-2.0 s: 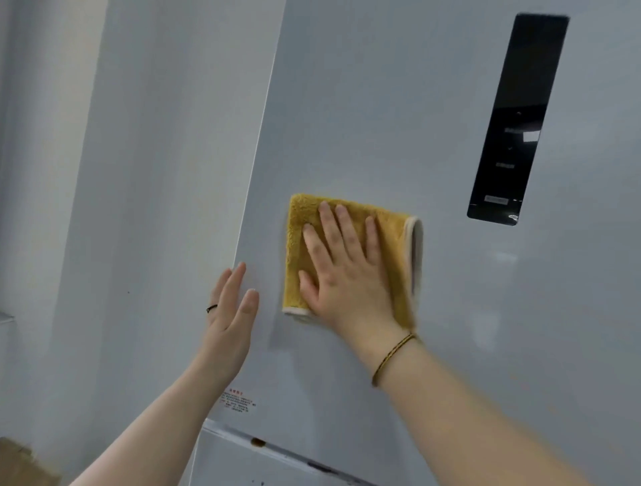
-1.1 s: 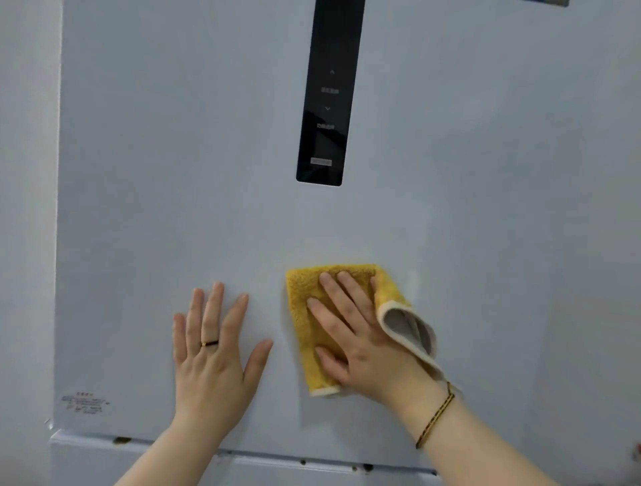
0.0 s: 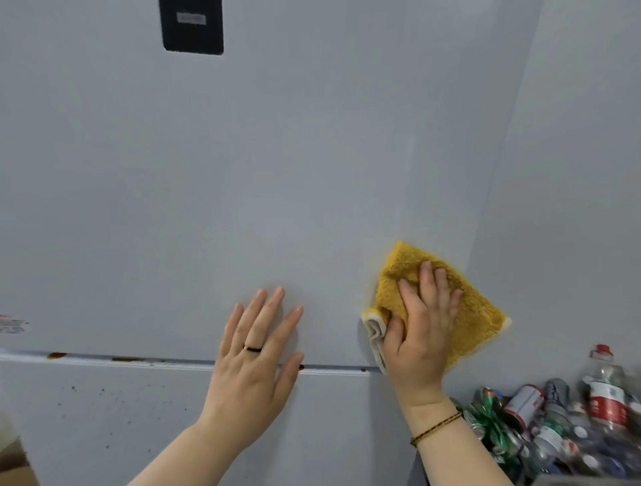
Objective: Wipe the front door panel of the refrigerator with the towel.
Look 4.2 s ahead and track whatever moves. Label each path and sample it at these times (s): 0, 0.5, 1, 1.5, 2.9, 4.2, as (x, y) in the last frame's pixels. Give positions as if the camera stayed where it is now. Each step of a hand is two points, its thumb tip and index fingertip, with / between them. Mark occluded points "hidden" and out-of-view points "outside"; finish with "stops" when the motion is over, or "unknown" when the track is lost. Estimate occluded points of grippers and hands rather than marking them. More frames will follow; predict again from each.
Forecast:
yellow towel: (433, 309) (452, 427) (421, 462) outside (350, 428) (243, 395)
left hand: (301, 342)/(299, 299) (360, 405)/(359, 355) (363, 405)/(361, 356) (364, 408)/(360, 357) (242, 413)/(220, 371) (7, 386)/outside
right hand: (399, 294)/(401, 271) (468, 389)/(440, 376) (426, 417)/(407, 416) (420, 436)/(403, 421) (326, 434)/(321, 398) (212, 398)/(230, 361)

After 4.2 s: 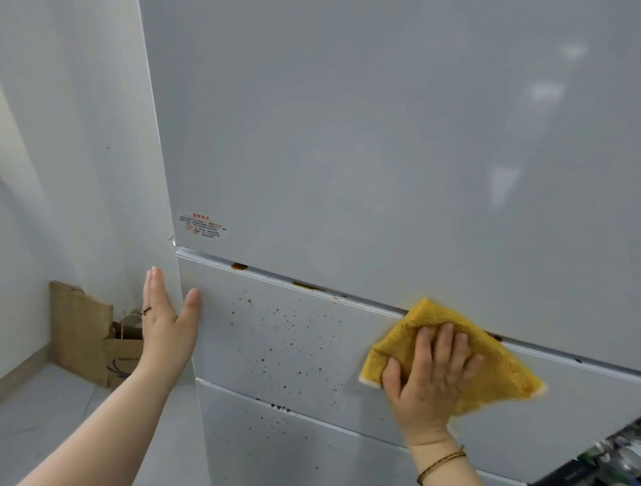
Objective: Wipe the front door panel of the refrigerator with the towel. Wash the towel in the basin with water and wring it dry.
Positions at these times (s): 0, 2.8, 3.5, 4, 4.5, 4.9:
yellow towel: (449, 356) hidden (443, 454) outside hidden hidden
left hand: (193, 285)/(158, 260) (274, 350)/(240, 310) (359, 397)/(354, 351) outside unknown

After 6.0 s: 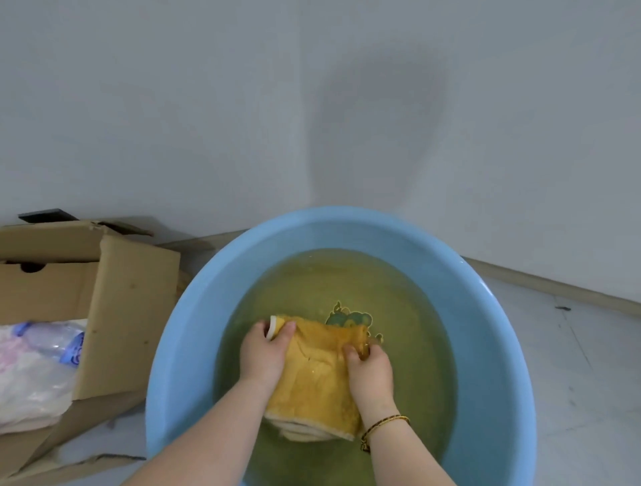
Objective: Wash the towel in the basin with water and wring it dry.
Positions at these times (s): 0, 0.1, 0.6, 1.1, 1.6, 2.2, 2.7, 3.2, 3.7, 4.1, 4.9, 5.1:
yellow towel: (316, 376) (317, 375) (338, 338) (324, 336) (322, 387) (335, 345) (335, 377) (346, 376) (350, 370) (352, 375) (326, 375) (341, 339)
left hand: (290, 317)/(280, 321) (290, 314)/(279, 319) (330, 296)/(339, 338) (319, 288)/(326, 327) (299, 345)/(283, 338) (344, 332)/(334, 327) (303, 305)/(337, 323) (334, 290)/(348, 311) (367, 335)/(379, 291) (328, 410)/(333, 363) (343, 320)/(325, 316) (351, 298)/(336, 276)
right hand: (349, 339)/(355, 338) (355, 340)/(357, 336) (353, 310)/(340, 340) (318, 330)/(318, 371) (351, 366)/(360, 349) (312, 375)/(299, 347) (316, 420)/(333, 348) (329, 398)/(350, 364) (364, 387)/(366, 366) (373, 378)/(350, 334) (357, 375)/(356, 358) (355, 341)/(352, 332)

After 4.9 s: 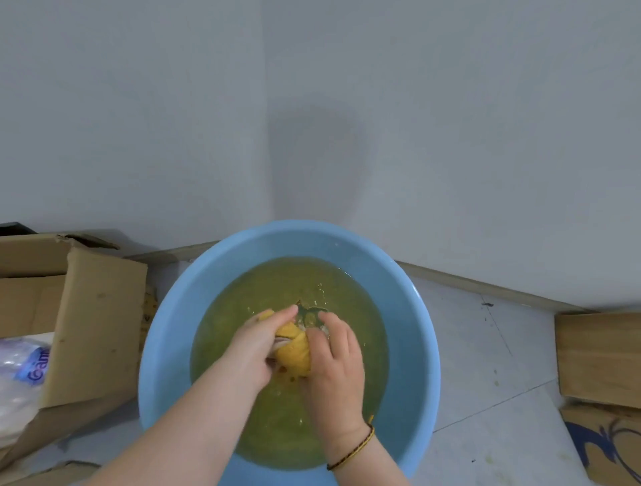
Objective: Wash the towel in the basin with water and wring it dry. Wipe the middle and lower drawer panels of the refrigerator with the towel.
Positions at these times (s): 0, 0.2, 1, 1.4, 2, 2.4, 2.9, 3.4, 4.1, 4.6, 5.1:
yellow towel: (289, 346) (301, 316) (297, 324) (302, 290) (457, 363) hidden hidden hidden hidden hidden hidden
left hand: (302, 304)/(289, 306) (308, 286)/(296, 271) (314, 282)/(300, 294) (286, 273)/(294, 272) (453, 350)/(499, 357) unknown
right hand: (313, 343)/(311, 329) (311, 318)/(308, 310) (277, 369)/(288, 354) (295, 315)/(307, 288) (426, 328)/(470, 326) unknown

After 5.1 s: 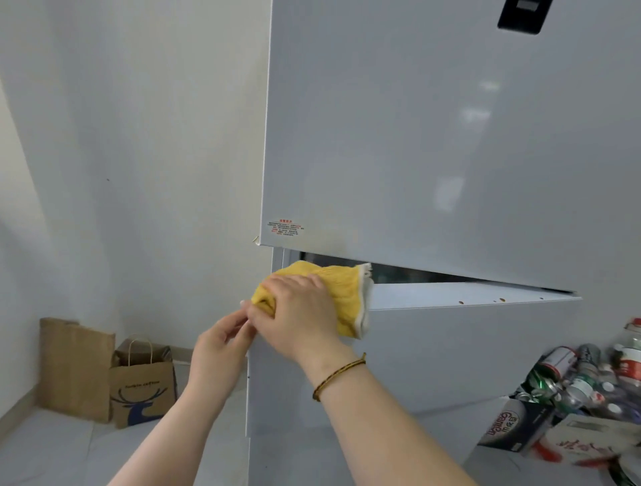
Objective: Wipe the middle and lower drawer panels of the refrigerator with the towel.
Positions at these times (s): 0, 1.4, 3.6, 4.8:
yellow towel: (322, 294) (563, 307) (362, 287) (336, 300)
refrigerator middle door panel: (401, 356) (390, 349) (384, 328) (384, 328)
left hand: (254, 314)/(264, 310) (339, 313)/(316, 291) (253, 303)/(262, 269) (252, 300)/(261, 269)
right hand: (242, 295)/(263, 288) (513, 301)/(517, 289) (336, 290)/(348, 269) (318, 306)/(327, 280)

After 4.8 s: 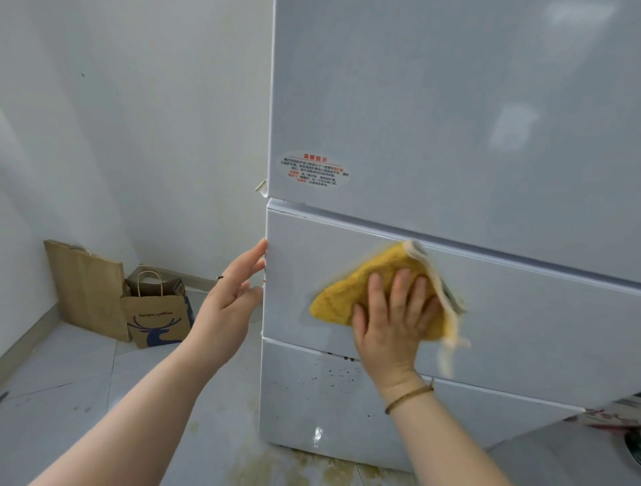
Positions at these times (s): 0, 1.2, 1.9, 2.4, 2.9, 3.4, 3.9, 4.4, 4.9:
yellow towel: (389, 296) (422, 286) (559, 305) (615, 363) outside outside outside outside outside
left hand: (257, 280)/(270, 237) (272, 290)/(270, 231) (341, 339)/(334, 287) (531, 377)/(546, 332) outside outside outside outside outside
right hand: (357, 297)/(380, 265) (370, 284)/(407, 248) (490, 302)/(535, 265) (587, 344)/outside outside outside outside outside outside

